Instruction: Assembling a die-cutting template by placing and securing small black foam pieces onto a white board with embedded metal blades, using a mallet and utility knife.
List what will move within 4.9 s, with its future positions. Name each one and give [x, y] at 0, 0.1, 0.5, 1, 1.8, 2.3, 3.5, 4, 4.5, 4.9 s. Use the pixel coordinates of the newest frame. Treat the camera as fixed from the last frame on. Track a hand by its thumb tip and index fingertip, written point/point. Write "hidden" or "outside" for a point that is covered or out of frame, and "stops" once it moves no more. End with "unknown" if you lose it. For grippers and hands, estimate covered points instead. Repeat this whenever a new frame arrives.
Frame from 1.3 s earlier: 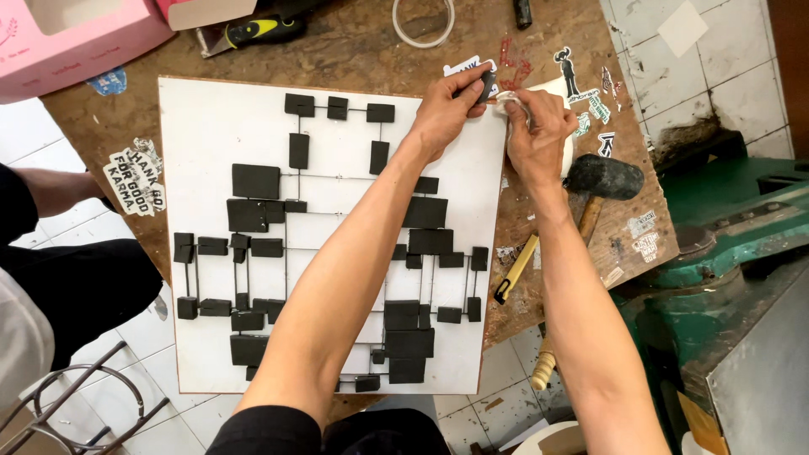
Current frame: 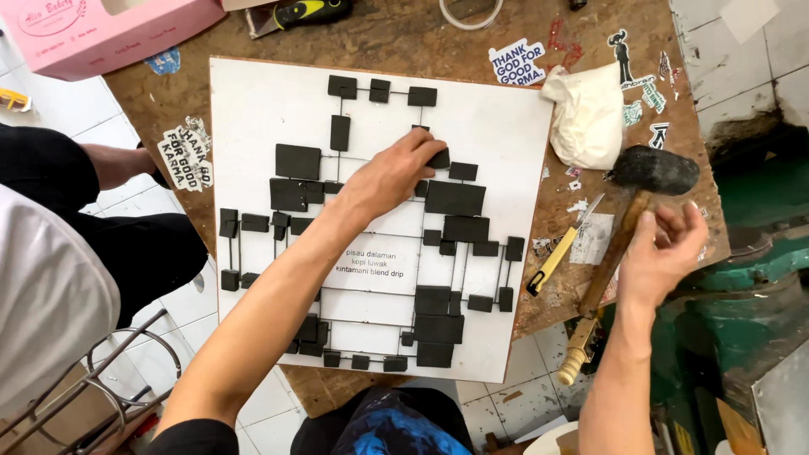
black rubber mallet with wooden handle: [638, 205] [638, 205] [638, 205] [638, 205] [648, 205] [526, 213] [550, 424] [478, 445] [438, 445] outside
left hand: [431, 166]/[440, 139] [425, 173]/[439, 153] [414, 172]/[440, 161] [398, 168]/[404, 142] [345, 205]/[342, 207] [266, 343]/[277, 341] [204, 381]/[235, 378] [208, 358]/[222, 364] [175, 380]/[140, 357] [207, 409]/[223, 409]
right hand: [649, 211]/[685, 201] [653, 239]/[683, 232] [617, 265]/[632, 261] [632, 273]/[628, 267] [594, 232]/[592, 241] [471, 314]/[504, 281] outside outside outside outside

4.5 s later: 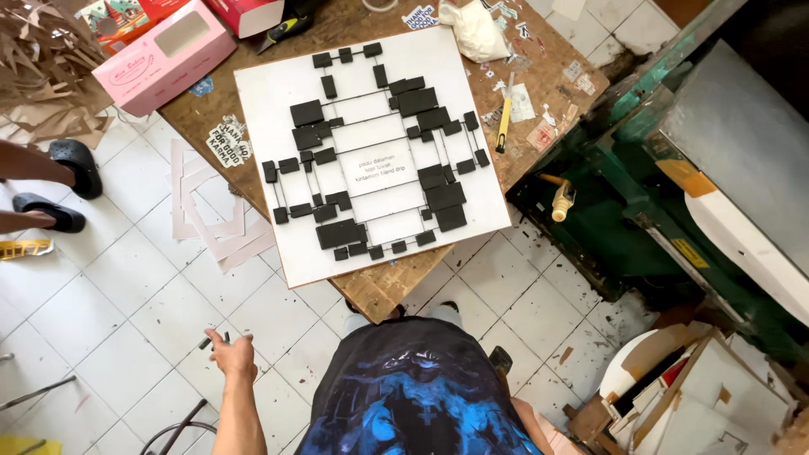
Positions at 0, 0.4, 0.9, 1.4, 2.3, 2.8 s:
black rubber mallet with wooden handle: [501, 368] [512, 378] [538, 356] [567, 394] outside outside
left hand: [249, 336]/[214, 331] [285, 344]/[297, 348] [352, 339]/[360, 343] [421, 311]/[418, 319] [516, 312]/[505, 306] [542, 315]/[527, 302]
right hand: [506, 414]/[504, 421] [512, 403]/[517, 411] [550, 389]/[552, 400] [579, 429]/[575, 430] outside outside

